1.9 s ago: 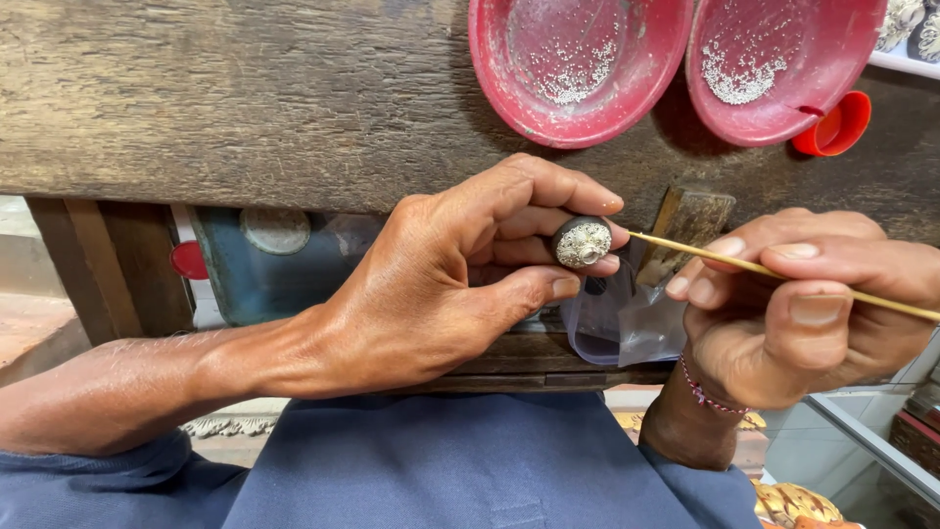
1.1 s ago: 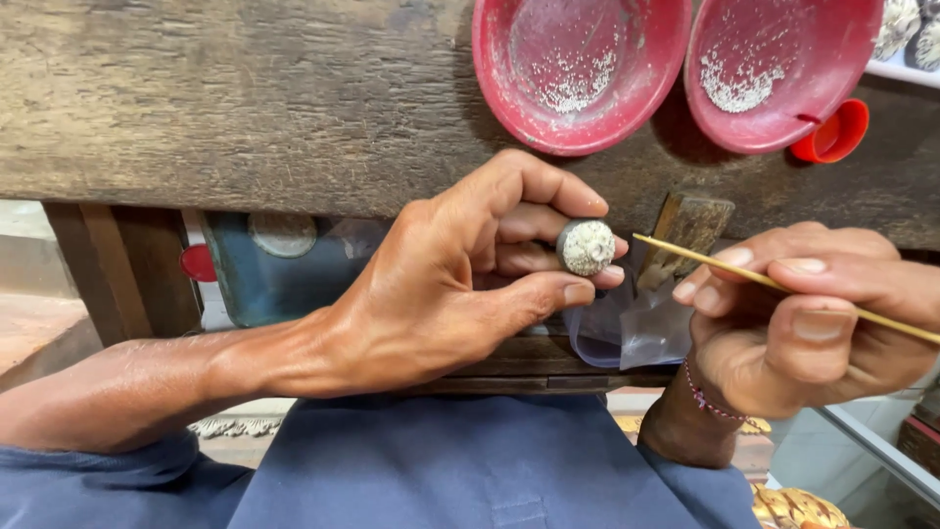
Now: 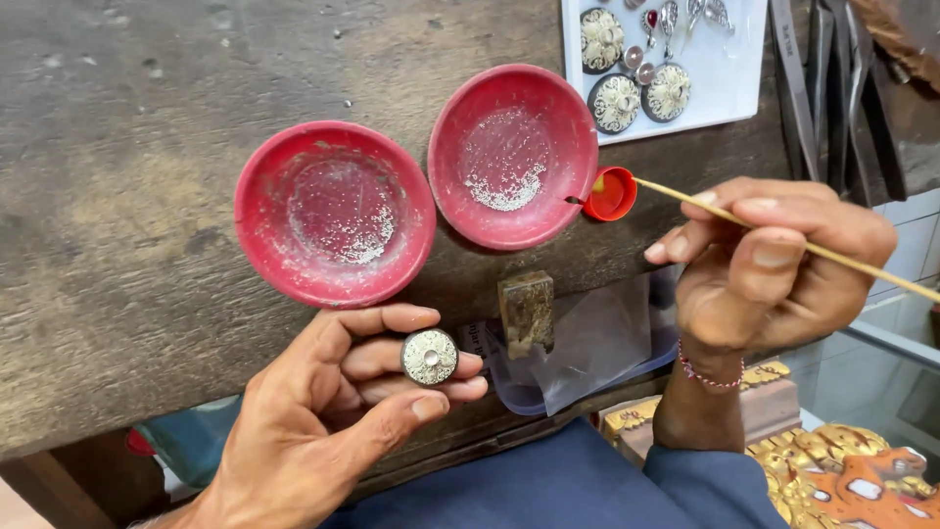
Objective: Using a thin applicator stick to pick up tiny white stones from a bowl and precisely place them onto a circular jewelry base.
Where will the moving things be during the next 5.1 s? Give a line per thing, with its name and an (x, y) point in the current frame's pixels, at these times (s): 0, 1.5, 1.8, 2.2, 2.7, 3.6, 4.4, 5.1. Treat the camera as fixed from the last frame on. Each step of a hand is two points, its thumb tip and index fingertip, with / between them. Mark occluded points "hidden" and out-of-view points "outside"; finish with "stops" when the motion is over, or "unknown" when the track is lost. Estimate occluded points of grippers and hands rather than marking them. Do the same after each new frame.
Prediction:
round jewelry base with white beaded top: (429, 357) (431, 352) (428, 349) (422, 348) (403, 377) (406, 375) (408, 375) (430, 356)
thin wooden applicator stick: (793, 241) (756, 230) (774, 227) (666, 309) (600, 374) (582, 376) (584, 371) (637, 372)
left hand: (427, 405)/(426, 323) (433, 398)/(427, 319) (432, 396)/(427, 322) (429, 394)/(423, 318) (419, 426)/(397, 356) (420, 422)/(399, 350) (424, 422)/(403, 352) (443, 401)/(425, 334)
right hand: (786, 231)/(768, 211) (729, 215)/(716, 201) (780, 215)/(753, 210) (703, 327)/(679, 290) (574, 370)/(578, 337) (550, 372)/(553, 340) (554, 366)/(559, 337) (578, 367)/(557, 348)

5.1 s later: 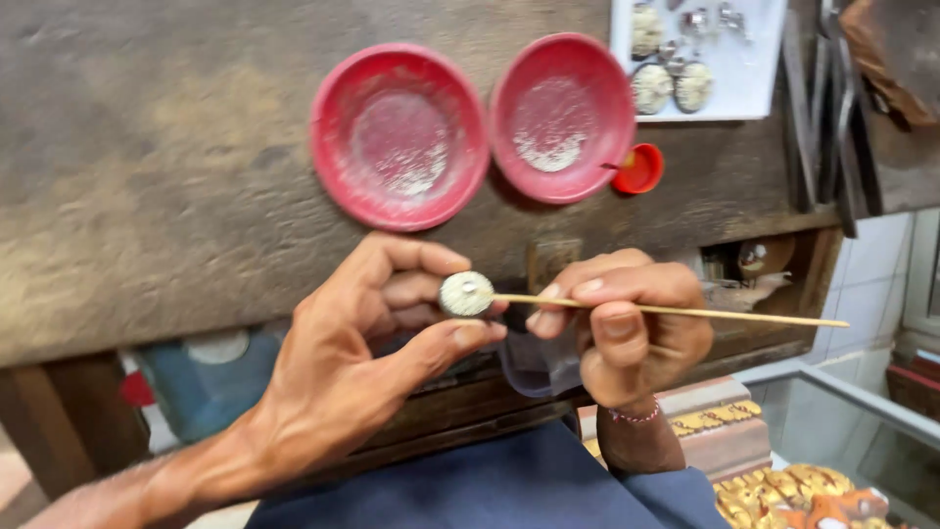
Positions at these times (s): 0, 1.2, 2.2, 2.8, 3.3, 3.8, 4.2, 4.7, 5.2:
thin wooden applicator stick: (670, 310) (686, 241) (659, 202) (704, 207) (708, 201) (701, 204) stops
right hand: (614, 301)/(589, 293) (652, 176)/(614, 152) (647, 174)/(618, 136) (682, 204)/(666, 141) (679, 198)/(682, 182) (661, 179)/(653, 179) (675, 176)/(666, 178) (666, 177)/(658, 175) (661, 176)/(651, 175)

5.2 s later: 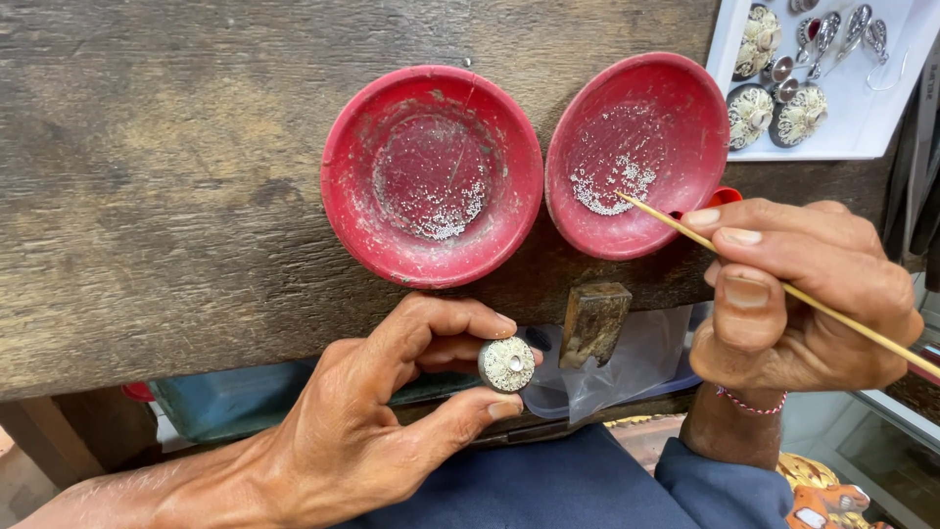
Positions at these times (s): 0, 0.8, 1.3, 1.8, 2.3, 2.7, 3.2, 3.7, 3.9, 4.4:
round jewelry base with white beaded top: (507, 363) (506, 363) (507, 363) (507, 363) (506, 364) (506, 364) (507, 364) (509, 362) (508, 363) (492, 381)
thin wooden applicator stick: (787, 287) (792, 284) (789, 282) (793, 283) (794, 276) (789, 281) (784, 284) (795, 283) (815, 294) (719, 391)
left hand: (507, 412)/(501, 328) (506, 410)/(500, 328) (508, 408)/(502, 328) (507, 409)/(501, 327) (505, 412)/(499, 328) (505, 410)/(500, 326) (506, 411)/(502, 327) (510, 410)/(505, 328) (511, 411)/(510, 329) (500, 428)/(494, 353)
right hand: (749, 253)/(730, 238) (760, 253)/(736, 237) (754, 253)/(731, 235) (764, 254)/(734, 238) (763, 264)/(759, 230) (762, 262)/(737, 231) (751, 270)/(724, 234) (773, 270)/(750, 237) (812, 291)/(787, 256) (739, 413)/(718, 351)

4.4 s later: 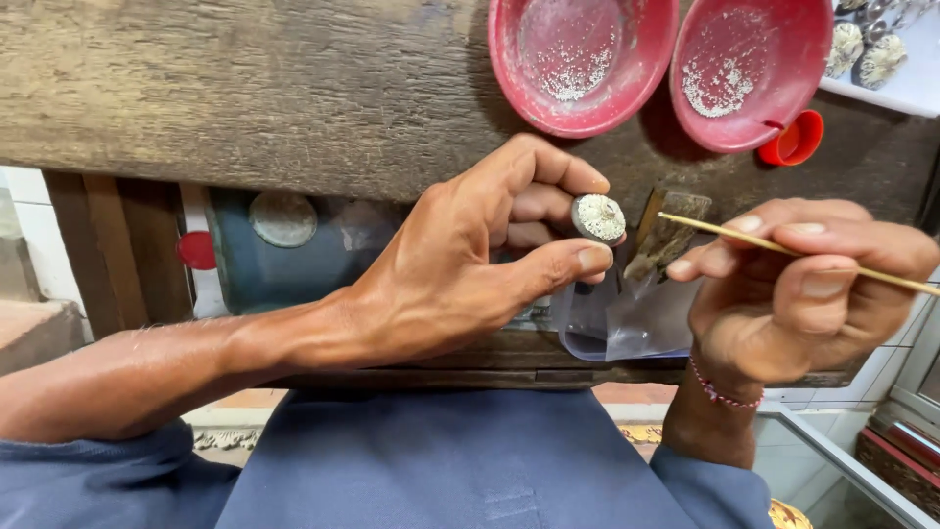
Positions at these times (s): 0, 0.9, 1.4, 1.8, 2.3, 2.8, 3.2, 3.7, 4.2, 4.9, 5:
thin wooden applicator stick: (808, 256) (786, 264) (786, 261) (786, 262) (791, 257) (786, 250) stops
right hand: (841, 252)/(801, 234) (757, 249)/(746, 233) (760, 249)/(747, 233) (758, 246)/(742, 234) (771, 243)/(750, 235) (768, 239)/(739, 230) (813, 232)/(760, 228) (799, 232)/(748, 225) stops

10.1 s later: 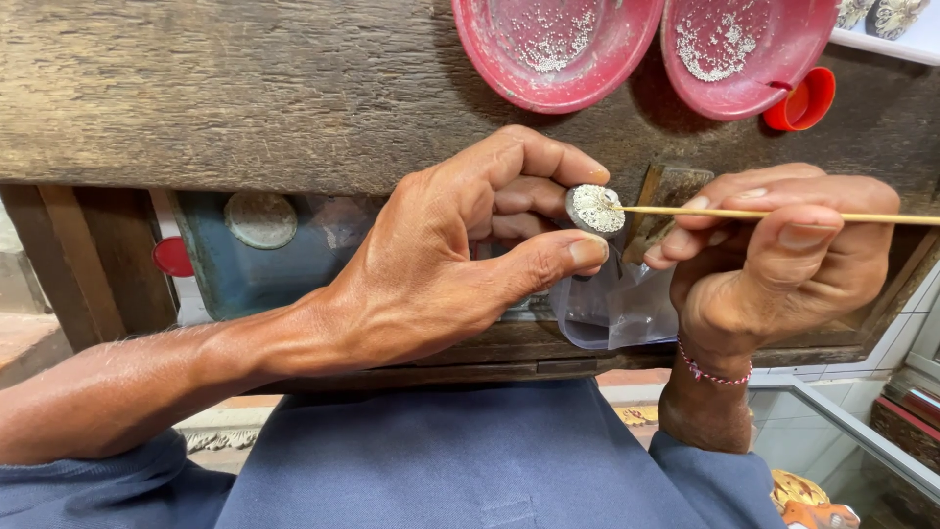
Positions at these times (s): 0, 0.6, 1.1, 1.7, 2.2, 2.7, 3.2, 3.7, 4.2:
thin wooden applicator stick: (784, 215) (782, 215) (784, 215) (784, 216) (782, 216) (804, 230) outside outside outside
left hand: (599, 257)/(599, 188) (597, 253)/(596, 188) (601, 252)/(578, 190) (602, 256)/(576, 195) (601, 254)/(578, 193) (596, 243)/(600, 180) (591, 239)/(599, 171) (585, 237)/(600, 164) (583, 238)/(599, 163)
right hand: (830, 212)/(757, 197) (827, 210)/(757, 197) (827, 212)/(758, 197) (814, 209)/(752, 198) (819, 213)/(756, 197) (842, 229)/(790, 206) outside/(930, 180) outside/(912, 144) outside/(915, 144)

